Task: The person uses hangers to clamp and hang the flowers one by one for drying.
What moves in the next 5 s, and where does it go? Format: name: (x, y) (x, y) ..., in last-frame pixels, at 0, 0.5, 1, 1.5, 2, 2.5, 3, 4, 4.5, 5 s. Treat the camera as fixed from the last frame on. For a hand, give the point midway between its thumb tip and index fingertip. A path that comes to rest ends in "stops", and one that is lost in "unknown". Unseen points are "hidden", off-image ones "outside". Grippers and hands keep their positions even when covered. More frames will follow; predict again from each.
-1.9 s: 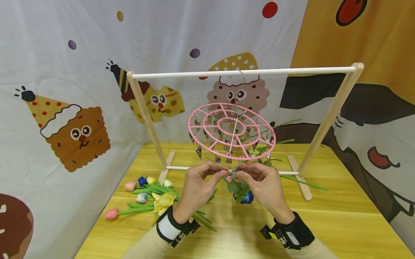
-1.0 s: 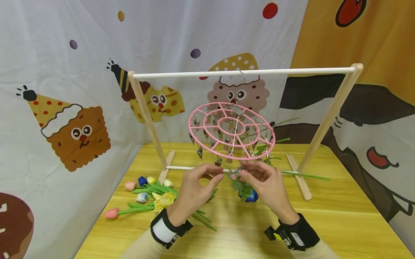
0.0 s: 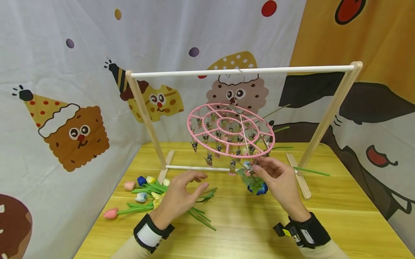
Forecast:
dark blue rose with leafy stem: (255, 181) (254, 178) (265, 173) stops
light blue tulip: (143, 197) (143, 197) (143, 197) (143, 197) (143, 197) (143, 197) (142, 196) (156, 174) (164, 167) (174, 169)
left hand: (210, 182) (203, 186) (197, 188) (188, 198) (186, 201) (186, 200) (183, 196) (186, 186) (193, 180) (204, 179)
right hand: (258, 165) (265, 161) (271, 157) (277, 154) (280, 168) (275, 180) (263, 188) (253, 194) (252, 190) (257, 176)

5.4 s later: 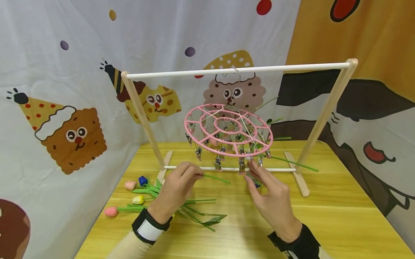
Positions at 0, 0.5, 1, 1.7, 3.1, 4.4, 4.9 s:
light blue tulip: (205, 176) (206, 172) (205, 184) (214, 187) (228, 186) (238, 184) (240, 182)
left hand: (205, 176) (207, 174) (212, 172) (216, 171) (221, 171) (227, 170) (227, 171)
right hand: (250, 172) (245, 168) (243, 168) (243, 166) (245, 169) (240, 169) (241, 168)

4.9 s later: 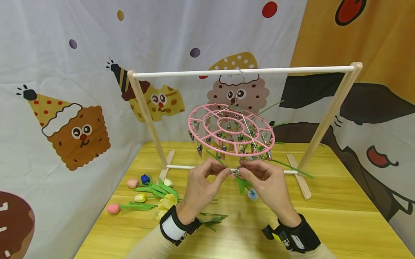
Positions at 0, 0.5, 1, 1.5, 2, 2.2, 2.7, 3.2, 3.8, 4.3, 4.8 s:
light blue tulip: (243, 182) (248, 182) (253, 181) (257, 178) (264, 176) (266, 174) (270, 171) (276, 167) (278, 162) (281, 158) (275, 158)
left hand: (231, 171) (228, 174) (224, 177) (220, 180) (213, 182) (210, 183) (204, 185) (198, 187) (193, 189) (192, 190) (194, 198)
right hand: (244, 169) (249, 168) (255, 167) (261, 164) (267, 161) (269, 159) (274, 155) (279, 152) (282, 147) (284, 143) (284, 144)

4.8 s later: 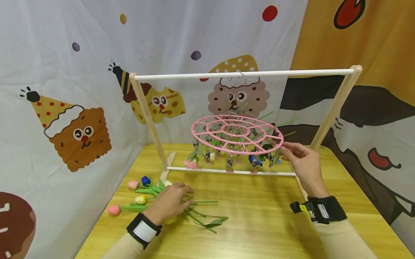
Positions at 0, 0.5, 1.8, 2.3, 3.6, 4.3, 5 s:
light blue tulip: (275, 160) (271, 162) (268, 166) (268, 166) hidden hidden hidden
small yellow tulip: (141, 200) (141, 200) (158, 179) (164, 183) (209, 175) (218, 189) (227, 189)
left hand: (195, 200) (193, 204) (199, 187) (204, 187) (214, 174) (219, 174) (221, 172)
right hand: (285, 146) (284, 149) (280, 166) (275, 169) (264, 165) (259, 163) (258, 166)

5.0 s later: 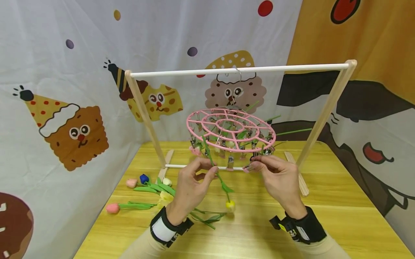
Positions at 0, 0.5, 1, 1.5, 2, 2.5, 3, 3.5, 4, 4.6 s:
small yellow tulip: (224, 185) (230, 184) (241, 181) (247, 180) (248, 180) (248, 178) (245, 171) (250, 168) (256, 166) (269, 168)
left hand: (219, 169) (223, 170) (230, 167) (233, 167) (233, 169) (232, 170) (226, 175) (216, 177) (210, 179) (203, 183)
right hand: (256, 162) (255, 162) (252, 163) (249, 165) (249, 165) (250, 166) (255, 165) (260, 162) (265, 159) (270, 154)

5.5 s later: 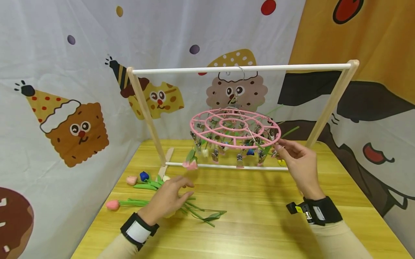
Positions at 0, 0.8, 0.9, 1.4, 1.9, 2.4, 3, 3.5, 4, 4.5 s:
small yellow tulip: (278, 158) (281, 147) (279, 147) hidden hidden hidden hidden hidden hidden hidden
large pale yellow flower: (171, 203) (171, 203) (171, 203) (193, 200) (197, 194) (199, 181) (198, 172) (229, 193) (233, 203) (244, 200)
left hand: (194, 192) (188, 210) (188, 210) (189, 203) (191, 195) (197, 193) (206, 186) (218, 187) (226, 188) (233, 185)
right hand: (280, 144) (284, 137) (285, 138) (284, 147) (285, 155) (282, 159) (274, 154) (269, 151) (264, 157) (259, 162)

